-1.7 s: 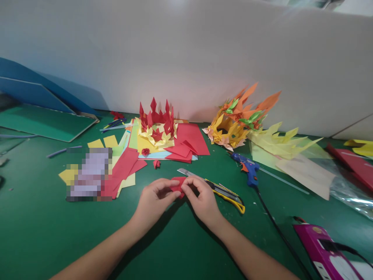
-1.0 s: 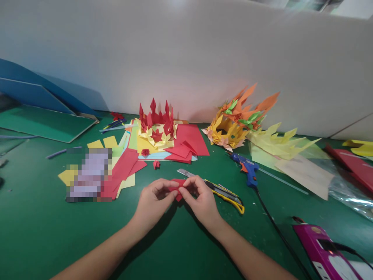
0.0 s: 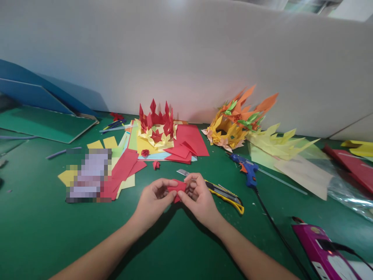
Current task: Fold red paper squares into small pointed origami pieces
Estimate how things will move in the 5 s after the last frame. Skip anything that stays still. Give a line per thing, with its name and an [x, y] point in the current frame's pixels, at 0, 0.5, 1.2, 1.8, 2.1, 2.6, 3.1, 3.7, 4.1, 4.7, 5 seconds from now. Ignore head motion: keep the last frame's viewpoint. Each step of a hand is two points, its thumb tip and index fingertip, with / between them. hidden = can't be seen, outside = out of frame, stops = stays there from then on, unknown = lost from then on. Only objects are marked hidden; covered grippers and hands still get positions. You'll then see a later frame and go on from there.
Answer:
left hand: [180, 192]/[177, 186] [179, 190]/[176, 183] [180, 187]/[176, 189] [181, 191]/[172, 195] [181, 190]/[172, 195] [181, 190]/[170, 195] [181, 190]/[173, 196] [178, 183]/[176, 189] [181, 187]/[175, 190] [182, 197]/[175, 202] [183, 194]/[176, 196]
right hand: [179, 192]/[186, 183] [179, 194]/[186, 184] [178, 193]/[185, 179] [185, 187]/[184, 188] [184, 189]/[179, 190] [182, 189]/[180, 187] [182, 192]/[180, 197] [182, 192]/[173, 188] [185, 190]/[177, 187] [182, 189]/[183, 195] [181, 189]/[181, 192]

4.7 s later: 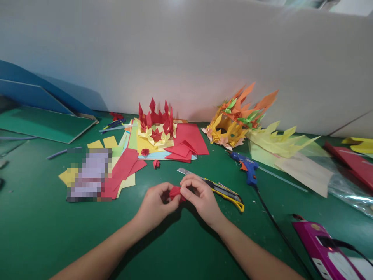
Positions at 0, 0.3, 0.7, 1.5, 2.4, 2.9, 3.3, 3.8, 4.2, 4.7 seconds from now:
left hand: [182, 196]/[175, 201] [183, 193]/[175, 194] [182, 189]/[175, 192] [183, 194]/[174, 194] [182, 193]/[174, 196] [182, 192]/[175, 193] [180, 189]/[176, 191] [181, 189]/[174, 192] [181, 192]/[180, 194] [180, 188]/[172, 191]
right hand: [181, 188]/[183, 194] [181, 188]/[180, 190] [182, 189]/[182, 182] [183, 187]/[183, 188] [182, 187]/[182, 188] [184, 188]/[178, 192] [187, 189]/[178, 190] [181, 188]/[181, 187] [182, 190]/[182, 192] [182, 192]/[179, 197]

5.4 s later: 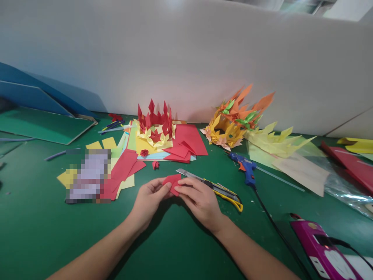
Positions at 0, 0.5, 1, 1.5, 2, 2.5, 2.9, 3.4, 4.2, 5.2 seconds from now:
small folded red origami paper: [173, 184] [175, 184] [176, 185] [176, 186] [176, 188] [174, 186] [175, 186] [173, 186] [177, 188] [176, 193]
left hand: [176, 182]/[175, 182] [179, 185]/[177, 184] [180, 190]/[179, 186] [180, 193]/[178, 187] [182, 194]/[178, 189] [179, 191]/[171, 184] [179, 189]/[168, 184] [179, 189]/[169, 185] [178, 190]/[178, 193] [182, 190]/[177, 195]
right hand: [181, 192]/[173, 191] [181, 187]/[181, 191] [181, 187]/[183, 193] [179, 189]/[182, 193] [179, 190]/[190, 188] [179, 191]/[185, 189] [179, 194]/[185, 188] [178, 195]/[190, 192] [180, 189]/[180, 186] [182, 191]/[174, 193]

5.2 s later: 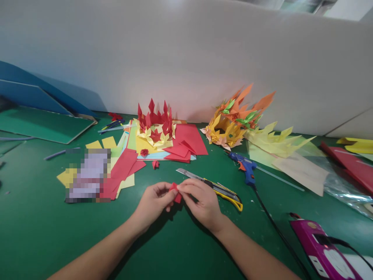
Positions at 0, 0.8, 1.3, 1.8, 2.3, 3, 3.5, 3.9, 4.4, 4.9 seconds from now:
left hand: [182, 189]/[177, 195] [182, 193]/[177, 196] [180, 192]/[180, 194] [180, 197]/[177, 206] [181, 194]/[178, 200] [183, 195]/[182, 195] [181, 192]/[181, 192] [177, 193]/[177, 194] stops

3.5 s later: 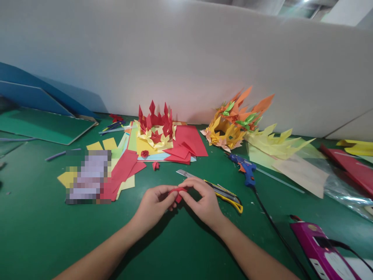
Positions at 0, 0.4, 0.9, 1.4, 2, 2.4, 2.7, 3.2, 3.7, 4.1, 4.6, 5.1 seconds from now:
small folded red origami paper: [180, 194] [178, 194] [179, 195] [182, 199] [181, 201] [181, 204] [181, 206] stops
left hand: [181, 194]/[181, 194] [177, 194]/[177, 196] [178, 195]/[178, 197] [178, 195]/[178, 196] [177, 195]/[178, 202] [176, 197]/[179, 206] [176, 198]/[180, 208] [174, 197]/[178, 207] [178, 199]/[181, 206] [176, 200]/[180, 209] [181, 201]/[179, 205] [185, 203]/[179, 203]
right hand: [182, 190]/[179, 189] [182, 193]/[180, 197] [181, 195]/[181, 196] [181, 195]/[180, 193] [182, 199]/[179, 197] [181, 202]/[182, 201] [182, 204]/[183, 204] [183, 200]/[186, 205] [182, 204]/[187, 207] [182, 205]/[186, 208] [180, 203]/[183, 204] [183, 200]/[185, 203]

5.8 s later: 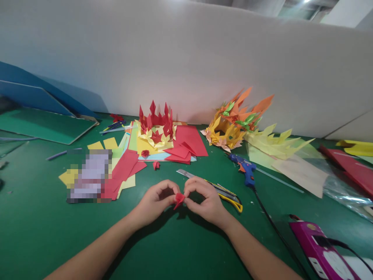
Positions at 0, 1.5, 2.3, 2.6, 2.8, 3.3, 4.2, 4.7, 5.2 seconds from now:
small folded red origami paper: [179, 200] [181, 197] [181, 195] [181, 194] [174, 186] [177, 186] stops
left hand: [183, 198]/[177, 198] [183, 197]/[177, 196] [181, 195]/[180, 194] [182, 193]/[180, 193] [172, 185]/[173, 185] [170, 188]/[175, 190] [175, 188]/[179, 185] [176, 188]/[177, 183] [175, 189]/[181, 189]
right hand: [183, 197]/[187, 201] [181, 198]/[184, 195] [176, 197]/[184, 193] [176, 194]/[183, 190] [183, 183]/[185, 188] [175, 191]/[178, 197] [179, 188]/[181, 193] stops

